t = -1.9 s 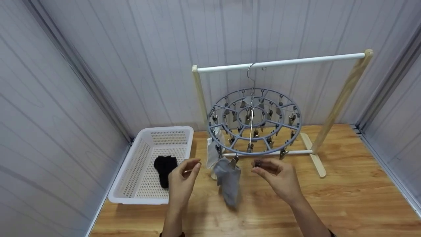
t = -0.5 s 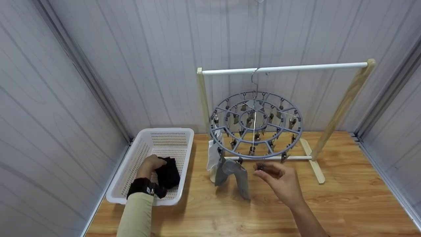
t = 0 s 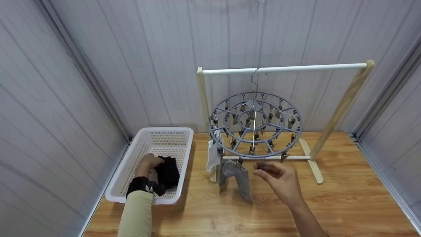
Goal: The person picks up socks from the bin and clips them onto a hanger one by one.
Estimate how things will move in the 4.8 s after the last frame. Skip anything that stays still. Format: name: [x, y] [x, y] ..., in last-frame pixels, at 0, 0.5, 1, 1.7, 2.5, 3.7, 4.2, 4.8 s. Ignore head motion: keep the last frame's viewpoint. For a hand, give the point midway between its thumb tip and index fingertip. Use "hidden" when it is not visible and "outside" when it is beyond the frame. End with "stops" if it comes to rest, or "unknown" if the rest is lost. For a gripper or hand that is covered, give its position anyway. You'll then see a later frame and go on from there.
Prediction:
black sock: [168, 172] [168, 171] [168, 170] [166, 167] [172, 160] [213, 175] [228, 183] [237, 187]
left hand: [156, 158] [162, 158] [160, 155] [158, 150] [164, 145] [206, 163] [222, 169] [232, 173]

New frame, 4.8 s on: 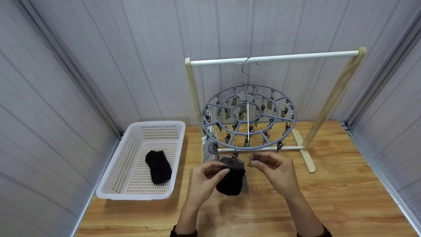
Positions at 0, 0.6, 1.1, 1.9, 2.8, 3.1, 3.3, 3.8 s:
black sock: [231, 181] [238, 185] [240, 185] [238, 186] [239, 185] [233, 181] [230, 178] [225, 176]
left hand: [225, 167] [232, 169] [235, 170] [236, 169] [233, 168] [228, 166] [223, 165] [216, 162]
right hand: [251, 159] [249, 161] [250, 162] [246, 165] [245, 160] [256, 158] [268, 153] [277, 145]

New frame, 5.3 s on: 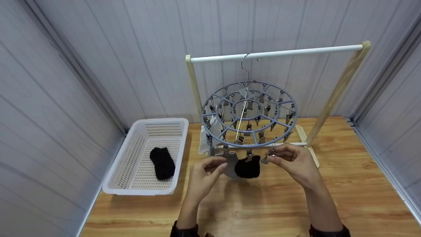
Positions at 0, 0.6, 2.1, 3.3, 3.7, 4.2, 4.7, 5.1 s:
left hand: [224, 161] [187, 153] [161, 151] [159, 148] [160, 148] [161, 152] [156, 144] [155, 140]

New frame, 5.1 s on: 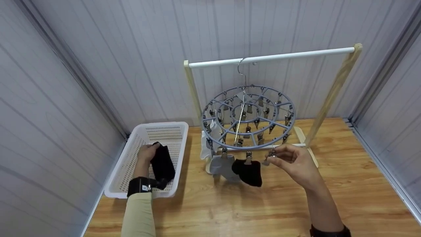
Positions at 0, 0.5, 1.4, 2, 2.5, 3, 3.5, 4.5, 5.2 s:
black sock: [162, 163] [166, 147] [221, 172] [236, 181] [245, 183] [248, 182] [250, 176] [252, 178] [274, 164]
left hand: [156, 144] [157, 132] [218, 159] [233, 163] [241, 165] [245, 163] [249, 160] [250, 159] [224, 162]

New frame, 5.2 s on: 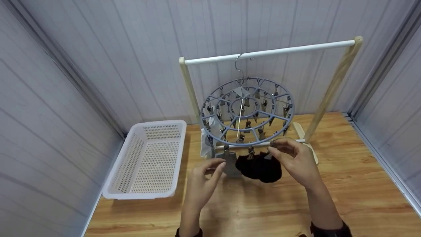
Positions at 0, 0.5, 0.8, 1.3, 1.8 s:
left hand: [224, 161] [202, 159] [195, 158] stops
right hand: [268, 146] [277, 138] [279, 136] [281, 132] [282, 131]

